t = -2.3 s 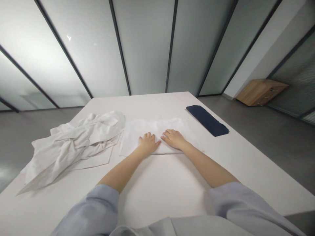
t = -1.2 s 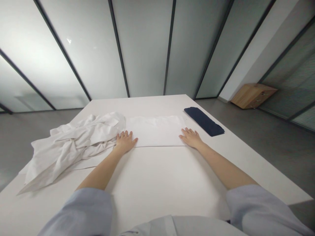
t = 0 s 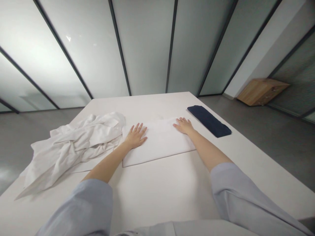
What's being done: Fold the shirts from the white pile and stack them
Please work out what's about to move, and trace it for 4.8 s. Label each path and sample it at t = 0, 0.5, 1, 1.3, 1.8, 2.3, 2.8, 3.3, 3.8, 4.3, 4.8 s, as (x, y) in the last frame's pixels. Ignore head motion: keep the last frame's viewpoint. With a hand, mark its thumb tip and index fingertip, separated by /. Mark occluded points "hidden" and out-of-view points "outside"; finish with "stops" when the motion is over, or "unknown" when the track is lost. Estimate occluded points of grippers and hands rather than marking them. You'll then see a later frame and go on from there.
folded white shirt: (158, 138) (154, 133) (159, 139) (160, 139) (160, 140) (160, 141) (159, 140) (157, 134) (158, 101) (156, 129) (156, 130)
left hand: (146, 138)/(146, 128) (154, 136)/(147, 128) (156, 137)/(150, 135) (146, 133)/(138, 130) (146, 133)/(144, 125) (144, 130)/(142, 122) (145, 133)/(144, 126) (141, 127)/(142, 125) (137, 105)/(139, 100) (138, 142)/(144, 135) (137, 141)/(142, 135)
right hand: (174, 125)/(177, 120) (169, 123)/(171, 116) (171, 130)/(170, 126) (174, 129)/(176, 129) (174, 128)/(174, 127) (175, 129)/(172, 123) (176, 133)/(171, 125) (177, 127)/(171, 124) (179, 104)/(175, 99) (176, 140)/(169, 133) (175, 138)/(171, 133)

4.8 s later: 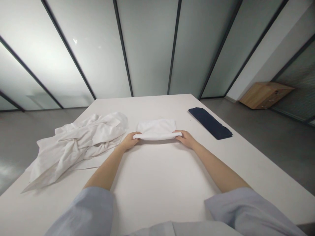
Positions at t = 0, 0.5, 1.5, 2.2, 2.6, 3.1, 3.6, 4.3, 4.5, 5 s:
folded white shirt: (157, 130) (156, 131) (159, 134) (154, 134) (157, 134) (157, 135) (175, 130) (208, 114) (206, 117) (210, 119)
left hand: (138, 141)/(143, 135) (138, 134)/(140, 135) (146, 132)/(146, 124) (147, 133)/(141, 127) (134, 128)/(131, 124) (134, 128)/(132, 125) (135, 128)/(136, 127) (137, 130)/(137, 129) (138, 132)/(137, 129) (141, 133)/(141, 131)
right hand: (176, 139)/(171, 134) (175, 134)/(175, 135) (170, 129)/(170, 123) (160, 133)/(163, 128) (162, 133)/(166, 130) (160, 135)/(162, 134) (179, 129)/(181, 128) (213, 110)/(217, 111) (211, 119)/(215, 118) (184, 126)/(184, 124)

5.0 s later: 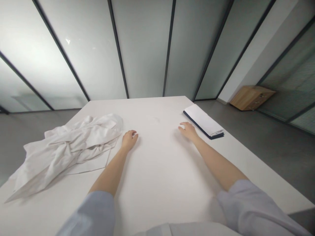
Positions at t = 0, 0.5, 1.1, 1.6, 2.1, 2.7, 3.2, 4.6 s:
white button-up shirt: (93, 134) (93, 134) (93, 134) (93, 134) (89, 135) (132, 135) (133, 134) (150, 145)
left hand: (137, 135)/(137, 133) (137, 136)/(137, 134) (137, 137)/(137, 135) (118, 136)/(113, 124) (84, 121)/(87, 122) (167, 144)/(168, 138) (151, 143)/(151, 137) (152, 140)/(147, 135)
right hand: (179, 127)/(179, 125) (172, 135)/(171, 132) (171, 135)/(170, 132) (171, 135)/(171, 132) (171, 135)/(171, 132) (180, 128)/(182, 122) (166, 138)/(165, 134) (153, 154)/(156, 153)

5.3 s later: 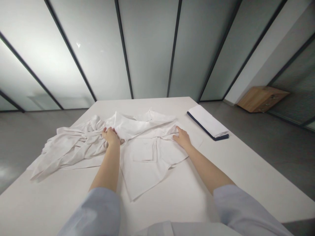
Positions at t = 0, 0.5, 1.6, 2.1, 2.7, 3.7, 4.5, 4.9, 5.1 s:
white button-up shirt: (150, 142) (151, 144) (149, 139) (153, 140) (161, 141) (159, 153) stops
right hand: (175, 135)/(176, 127) (178, 135)/(178, 135) (166, 131)/(162, 130) (162, 133)/(161, 135) (205, 107)/(203, 103) (170, 133)/(171, 131) (164, 128)/(163, 123) (162, 122)/(162, 119) (164, 124)/(163, 120)

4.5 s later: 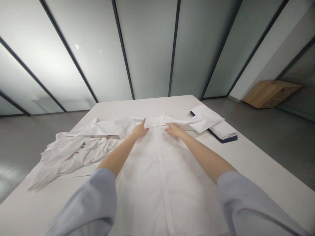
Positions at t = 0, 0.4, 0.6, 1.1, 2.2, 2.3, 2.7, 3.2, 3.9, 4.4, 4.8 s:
white button-up shirt: (160, 160) (161, 158) (161, 158) (161, 158) (161, 153) (161, 154) (161, 154) (162, 154) (163, 153) (160, 155) (160, 155)
left hand: (148, 129)/(144, 120) (148, 114)/(147, 113) (152, 121)/(148, 114) (157, 137)/(151, 131) (149, 136)/(146, 132) (148, 135)/(146, 134) (147, 136)/(146, 139) (148, 136)/(146, 139) (147, 137)/(146, 139) (147, 134)/(146, 136) unknown
right hand: (166, 129)/(165, 124) (163, 123)/(164, 120) (166, 125)/(165, 121) (172, 139)/(173, 133) (172, 131)/(172, 128) (173, 130)/(173, 129) (183, 123)/(180, 123) (220, 122)/(221, 122) (213, 121)/(224, 119) (191, 108)/(187, 104) (166, 139)/(163, 136)

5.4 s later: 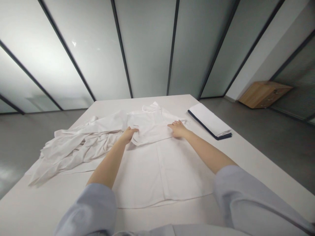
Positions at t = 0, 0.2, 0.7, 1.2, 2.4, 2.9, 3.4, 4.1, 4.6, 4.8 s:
left hand: (139, 131)/(140, 127) (133, 127)/(133, 124) (125, 133)/(124, 131) (134, 133)/(134, 131) (135, 136)/(136, 137) (140, 146)/(137, 147) (140, 155)/(143, 142) (144, 144)/(140, 137) unknown
right hand: (173, 133)/(167, 126) (174, 124)/(172, 123) (179, 133)/(176, 133) (177, 124)/(176, 123) (177, 113)/(180, 115) (180, 123)/(182, 124) (183, 121)/(184, 117) (167, 131)/(168, 126) (162, 139)/(164, 130) (165, 139)/(165, 132)

